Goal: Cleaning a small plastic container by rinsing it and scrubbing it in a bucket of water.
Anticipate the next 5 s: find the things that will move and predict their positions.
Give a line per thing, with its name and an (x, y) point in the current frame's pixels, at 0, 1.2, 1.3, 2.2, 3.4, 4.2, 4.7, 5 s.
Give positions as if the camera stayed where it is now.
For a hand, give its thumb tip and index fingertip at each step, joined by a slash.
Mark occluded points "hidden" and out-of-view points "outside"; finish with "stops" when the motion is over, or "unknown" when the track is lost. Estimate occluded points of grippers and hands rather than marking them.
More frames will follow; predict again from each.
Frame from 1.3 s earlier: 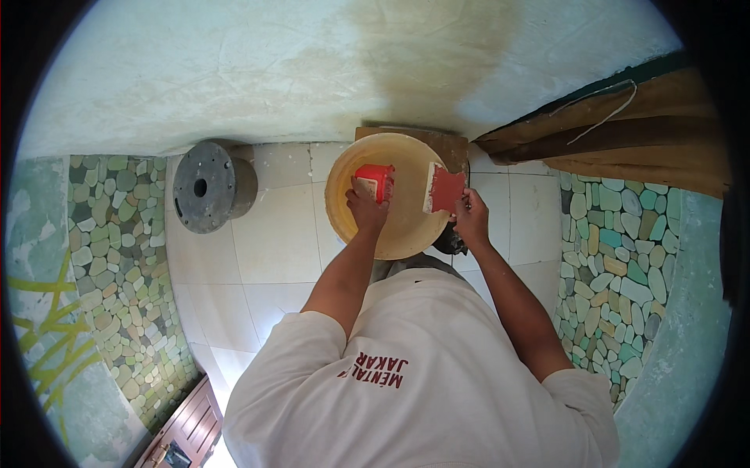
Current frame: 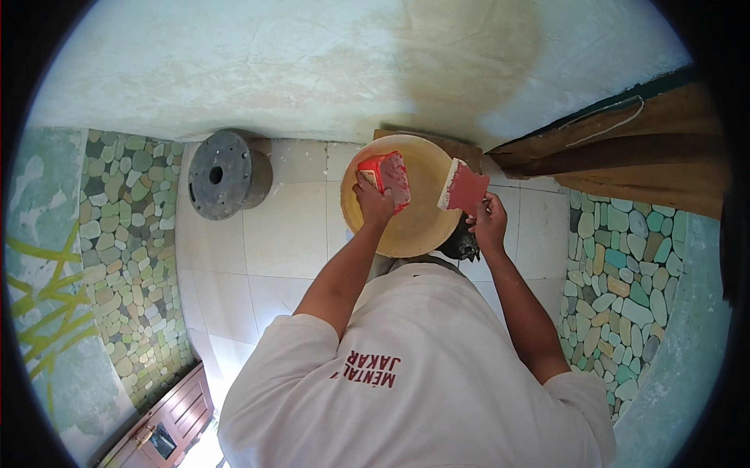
left hand: (388, 191)/(355, 172) (393, 199)/(358, 176) (392, 200)/(360, 175) (380, 190)/(373, 183) (383, 195)/(347, 163) (382, 194)/(345, 163) (373, 175)/(377, 171) (372, 165)/(378, 163)

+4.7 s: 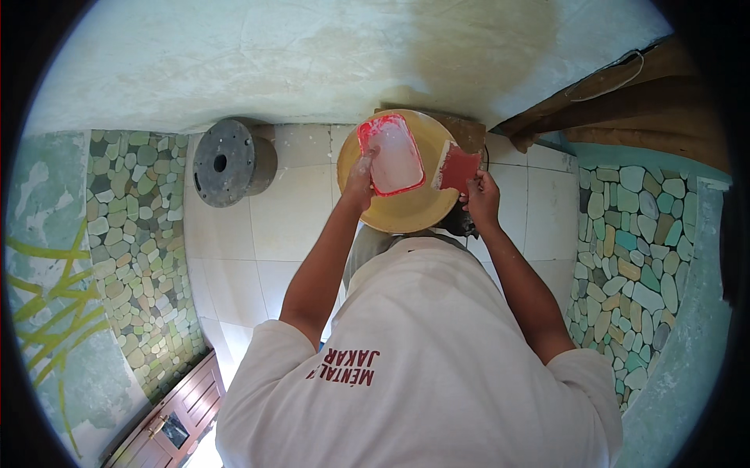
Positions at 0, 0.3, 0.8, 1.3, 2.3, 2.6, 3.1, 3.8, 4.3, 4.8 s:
red rectangular plastic container: (391, 154) (395, 148) (396, 148) (398, 148) (403, 159) (398, 160) (401, 162) (416, 161) (422, 162) (495, 143)
flat red scraper with white residue: (457, 168) (457, 169) (455, 168) (455, 166) hidden hidden hidden hidden hidden (400, 173)
left hand: (375, 150)/(380, 148) (373, 141)/(381, 140) (373, 137)/(379, 135) (376, 137)/(382, 135) (381, 147)/(393, 148) (379, 147)/(394, 151) (382, 148)/(396, 151) (396, 151)/(404, 150) (400, 146)/(407, 154) (386, 168)/(387, 166)
right hand: (470, 179)/(470, 174) (469, 179)/(469, 175) (468, 179)/(466, 172) (465, 178)/(464, 172) (427, 159)/(420, 162) (425, 157)/(418, 161) (424, 151)/(415, 151) (454, 140)/(446, 145) (442, 164)/(444, 161) (508, 146)/(503, 144)

